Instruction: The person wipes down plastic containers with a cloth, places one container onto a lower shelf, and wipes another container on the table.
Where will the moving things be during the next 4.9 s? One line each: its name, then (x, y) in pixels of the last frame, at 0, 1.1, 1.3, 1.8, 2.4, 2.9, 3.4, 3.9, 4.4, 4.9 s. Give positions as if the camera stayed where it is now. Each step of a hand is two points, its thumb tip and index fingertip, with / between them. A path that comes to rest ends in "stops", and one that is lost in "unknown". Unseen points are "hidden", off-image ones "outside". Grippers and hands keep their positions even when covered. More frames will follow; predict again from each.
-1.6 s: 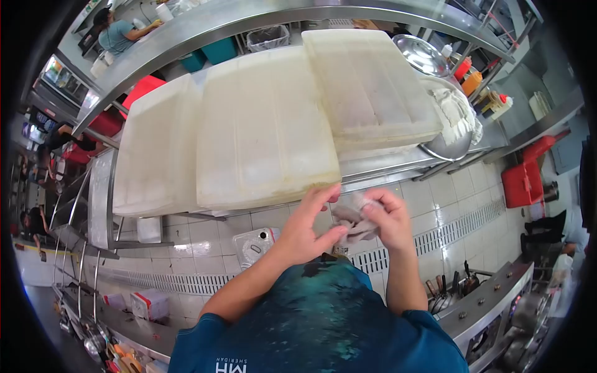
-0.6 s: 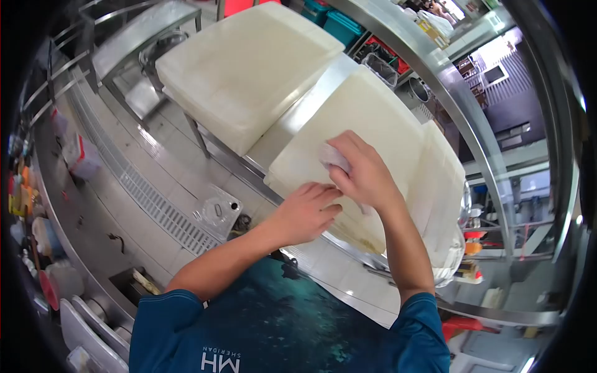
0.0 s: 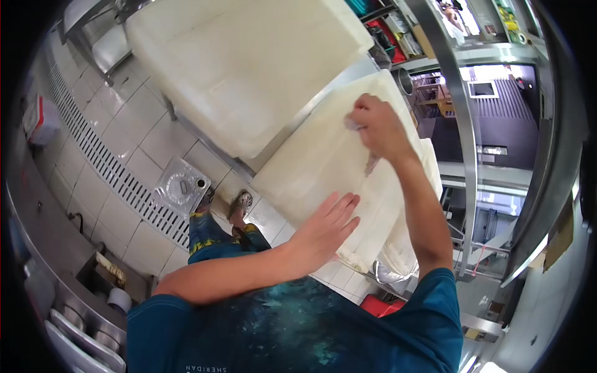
grayish-white cleaning cloth: (362, 138) (395, 104) (409, 134) (395, 114) (411, 165) (414, 156) (409, 159) (382, 235) (350, 281) (346, 289)
large translucent plastic container: (331, 173) (384, 167) (388, 170) (391, 169) (398, 177) (400, 183) (396, 194) (376, 208) (358, 214) (360, 208)
left hand: (338, 257)/(359, 218) (355, 249)/(373, 199) (354, 249)/(374, 199) (346, 258)/(356, 202) (340, 248)/(362, 193) (335, 247)/(365, 193) (329, 242)/(363, 195) (335, 241)/(361, 199) (317, 252)/(345, 197) (346, 251)/(362, 214)
right hand: (365, 127)/(356, 121) (407, 88)/(401, 81) (421, 127)/(417, 121) (393, 83)/(392, 85) (421, 151)/(421, 147) (423, 136)/(419, 140) (414, 144)/(415, 142) (388, 225)/(393, 210) (365, 265)/(371, 254) (363, 264)/(367, 258)

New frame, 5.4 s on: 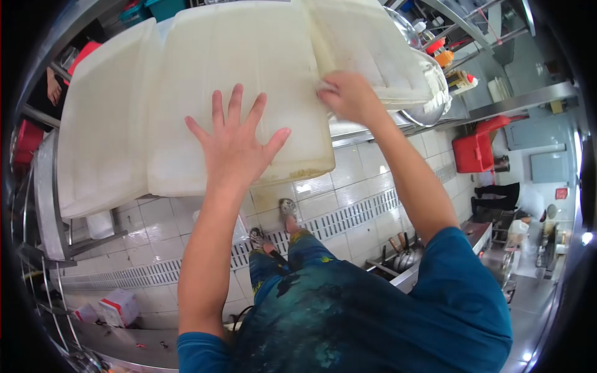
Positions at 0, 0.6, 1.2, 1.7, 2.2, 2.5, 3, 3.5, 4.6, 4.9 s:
grayish-white cleaning cloth: (326, 90) (325, 87) (342, 111) (316, 67) (303, 28) (350, 66) (336, 103) (307, 143) (282, 108) (256, 129)
large translucent plastic container: (241, 98) (239, 99) (233, 95) (240, 72) (256, 58) (258, 39) (242, 72) (233, 87) (237, 79) (251, 80)
left hand: (280, 133)/(259, 97) (280, 134)/(261, 98) (279, 134)/(260, 97) (279, 132)/(260, 93) (296, 146)/(268, 77) (304, 107)/(274, 49) (228, 71)/(219, 40) (226, 67)/(220, 36) (219, 63)/(214, 36) (243, 62)/(229, 36)
right hand: (321, 92)/(325, 84) (318, 83)/(322, 79) (315, 71)/(316, 68) (314, 60)/(316, 61) (290, 7)/(291, 10) (334, 78)/(333, 77) (334, 110)/(331, 101) (312, 126)/(308, 113) (285, 118)/(287, 111) (260, 146)/(255, 133)

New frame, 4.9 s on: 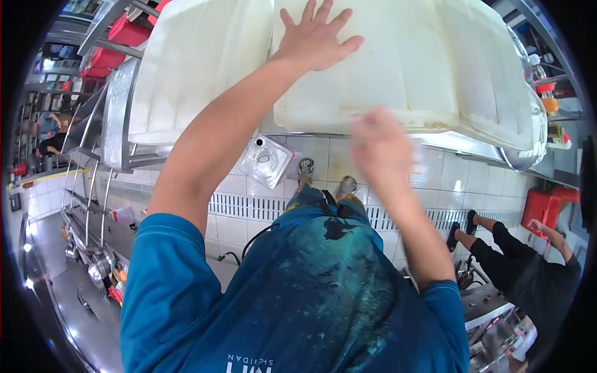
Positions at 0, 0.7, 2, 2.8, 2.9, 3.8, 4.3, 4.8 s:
grayish-white cleaning cloth: (358, 121) (309, 111) (399, 153) (437, 155) (429, 139) (392, 17) (397, 103) (494, 121)
large translucent plastic container: (364, 63) (347, 58) hidden (344, 61) (342, 49) (297, 26) (329, 37) (359, 53)
right hand: (357, 140)/(356, 126) (313, 123)/(315, 113) (423, 130)/(426, 132) (431, 157)/(438, 149) (421, 137)/(426, 132) outside (355, 157)/(345, 152) (503, 115)/(500, 108)

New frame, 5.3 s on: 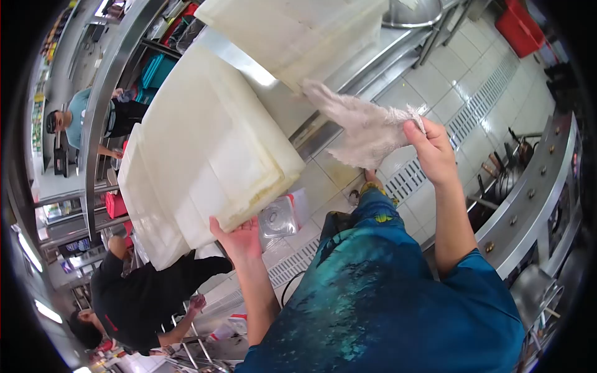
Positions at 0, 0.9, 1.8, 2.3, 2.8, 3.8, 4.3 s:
grayish-white cleaning cloth: (366, 129) (354, 200) (281, 177) (284, 160) (229, 63) (189, 124) (193, 167)
large translucent plastic container: (224, 149) (248, 139) (224, 157) hidden hidden (217, 151) (212, 146)
left hand: (210, 217)/(227, 204) (327, 233)/(314, 209) (201, 155)/(186, 136) unknown
right hand: (404, 121)/(390, 119) (389, 202)/(373, 206) (285, 178)/(280, 153) (279, 165)/(274, 139) (235, 62)/(232, 60) (203, 130)/(197, 122) (213, 173)/(209, 168)

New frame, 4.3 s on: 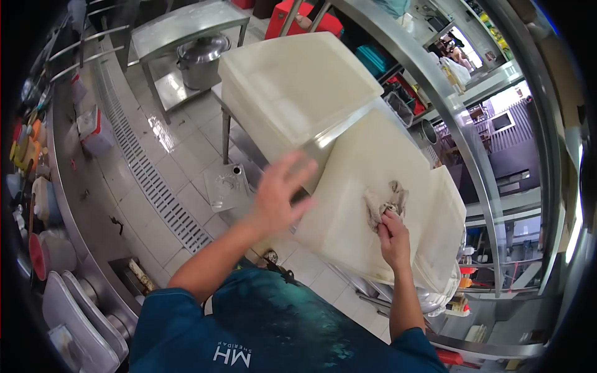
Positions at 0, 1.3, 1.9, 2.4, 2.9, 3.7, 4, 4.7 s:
grayish-white cleaning cloth: (385, 203) (394, 217) (390, 218) (395, 217) (393, 139) (408, 149) (370, 144) (382, 119)
large translucent plastic container: (368, 191) (379, 191) (373, 189) (373, 188) (383, 182) (386, 182) (369, 181) (336, 172)
large translucent plastic container: (294, 98) (336, 69) (357, 70) (374, 86) (366, 87) stops
left hand: (311, 203)/(312, 161) (348, 107)/(343, 77) (344, 95)/(361, 81) (353, 87)/(374, 85) (415, 112)/(418, 113) (411, 153)/(414, 155) (372, 145)/(375, 143) (377, 121)/(389, 118)
right hand: (383, 226)/(383, 219) (391, 242)/(406, 220) (388, 247)/(403, 223) (400, 237)/(407, 220) (403, 184)/(420, 179) (386, 197)/(407, 191) (373, 207)/(396, 193) (349, 195)/(374, 172)

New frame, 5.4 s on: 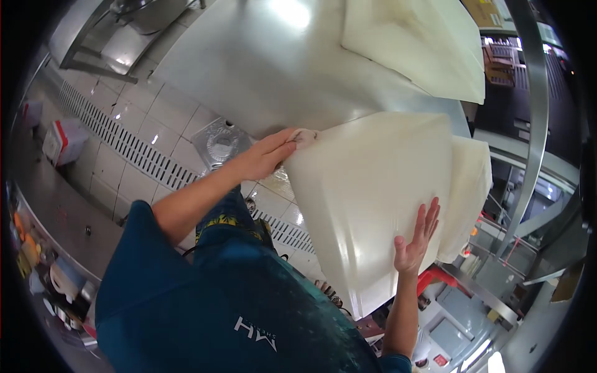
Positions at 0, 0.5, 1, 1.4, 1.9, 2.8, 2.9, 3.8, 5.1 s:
grayish-white cleaning cloth: (300, 140) (330, 115) (370, 161) (347, 203) (327, 132) (324, 247) (320, 260) (337, 289) (423, 262)
large translucent plastic container: (373, 205) (384, 197) (390, 190) (394, 183) (392, 184) (389, 192) (389, 191) (416, 261) (395, 231)
left hand: (298, 152)/(312, 139) (333, 127)/(330, 100) (371, 175)/(379, 147) (360, 222)/(363, 193) (363, 117)/(356, 88) (324, 250)/(325, 231) (318, 251)/(321, 239) (336, 291)/(339, 281) (422, 253)/(434, 243)
right hand: (395, 236)/(425, 203) (424, 180)/(446, 163) unknown

